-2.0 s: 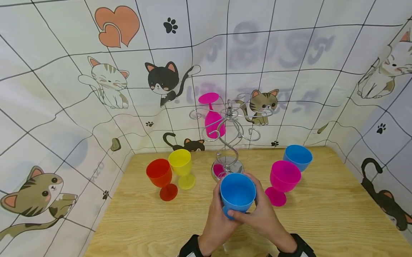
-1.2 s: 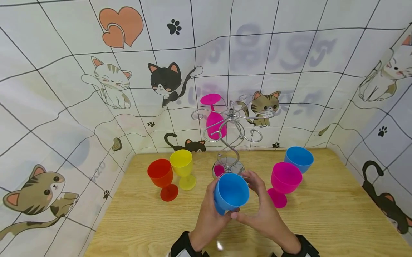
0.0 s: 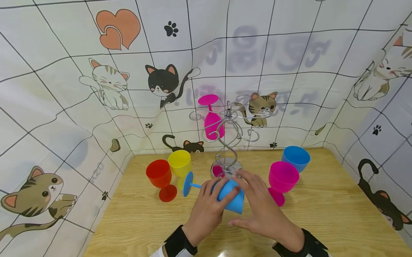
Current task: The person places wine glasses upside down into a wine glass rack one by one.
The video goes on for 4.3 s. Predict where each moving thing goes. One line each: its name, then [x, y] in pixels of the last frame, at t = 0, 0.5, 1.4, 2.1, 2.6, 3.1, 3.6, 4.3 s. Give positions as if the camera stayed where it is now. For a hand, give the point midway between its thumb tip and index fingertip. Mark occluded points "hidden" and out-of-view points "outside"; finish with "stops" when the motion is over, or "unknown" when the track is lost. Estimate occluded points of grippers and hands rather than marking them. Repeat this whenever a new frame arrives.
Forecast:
blue plastic wine glass: [221, 193] [224, 195] [229, 191] [232, 183] [222, 189] [220, 190] [216, 186] [229, 191]
left hand: [236, 201] [238, 205] [234, 201] [194, 177] [223, 186] [225, 188] [220, 186] [232, 196]
right hand: [233, 200] [236, 200] [240, 196] [243, 191] [235, 196] [232, 197] [234, 198] [236, 193]

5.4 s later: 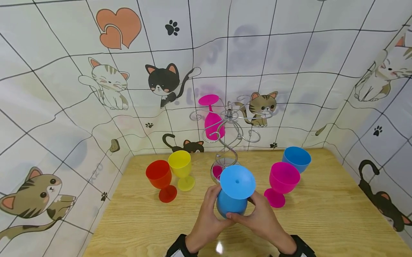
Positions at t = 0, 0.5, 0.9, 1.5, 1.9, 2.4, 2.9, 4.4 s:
blue plastic wine glass: [234, 194] [251, 187] [273, 172] [300, 139] [302, 126] [292, 115] [277, 113] [250, 108]
left hand: [235, 200] [226, 203] stops
right hand: [235, 197] [252, 190] [274, 172] [306, 141] [307, 125] [297, 113] [281, 111] [251, 107]

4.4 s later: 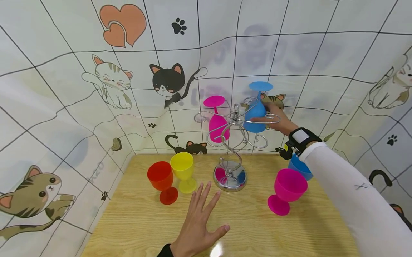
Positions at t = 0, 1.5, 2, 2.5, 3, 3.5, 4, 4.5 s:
blue plastic wine glass: [257, 111] [239, 115] [241, 119] [251, 118] [253, 117] [250, 119] [246, 121] [246, 122]
right hand: [258, 110] [241, 115] [244, 117] [254, 118] [257, 116] [254, 117] [249, 120] [248, 121]

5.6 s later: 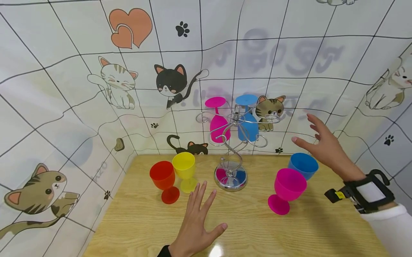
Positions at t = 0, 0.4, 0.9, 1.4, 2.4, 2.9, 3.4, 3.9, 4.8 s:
red plastic wine glass: [164, 180] [164, 180] [164, 180] [164, 180] [164, 180] [165, 180] [165, 180] [161, 182] [182, 185]
left hand: [224, 208] [225, 208] [229, 214] [223, 212] [157, 177] [164, 176] [163, 174] [161, 175] [183, 181]
right hand: [303, 126] [296, 168] [265, 215] [258, 221] [258, 225] [256, 226] [255, 228] [254, 228] [251, 209]

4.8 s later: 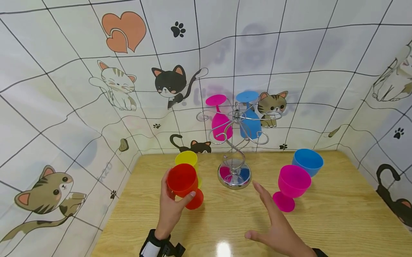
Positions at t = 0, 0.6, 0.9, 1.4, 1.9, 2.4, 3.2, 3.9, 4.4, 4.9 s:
red plastic wine glass: [184, 184] [212, 193] [218, 192] [231, 194] [237, 198] [240, 200] [240, 200] [248, 188] [241, 188] [234, 195]
left hand: [185, 180] [214, 187] [220, 187] [233, 189] [240, 193] [242, 196] [243, 197] [219, 196] [234, 201] [227, 193]
right hand: [253, 207] [248, 195] [246, 193] [244, 192] [243, 194] [241, 195] [241, 196] [250, 185] [248, 185] [242, 191]

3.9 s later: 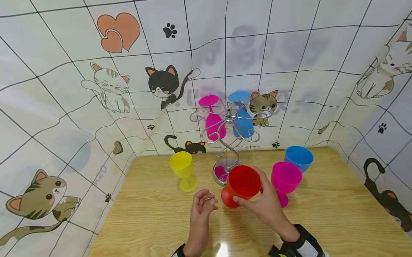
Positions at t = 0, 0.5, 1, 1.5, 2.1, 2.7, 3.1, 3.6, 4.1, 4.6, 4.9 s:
red plastic wine glass: [241, 185] [235, 184] [229, 192] [227, 193] [217, 192] [215, 193] [221, 194] [224, 197] [225, 198] [226, 197] [232, 191]
left hand: [214, 194] [228, 198] [221, 191] [218, 191] [214, 189] [217, 188] [226, 191] [230, 194] [234, 196] [233, 196] [231, 191]
right hand: [244, 182] [241, 182] [236, 188] [235, 189] [238, 188] [237, 191] [236, 193] [234, 199] [233, 203] [234, 202] [237, 197]

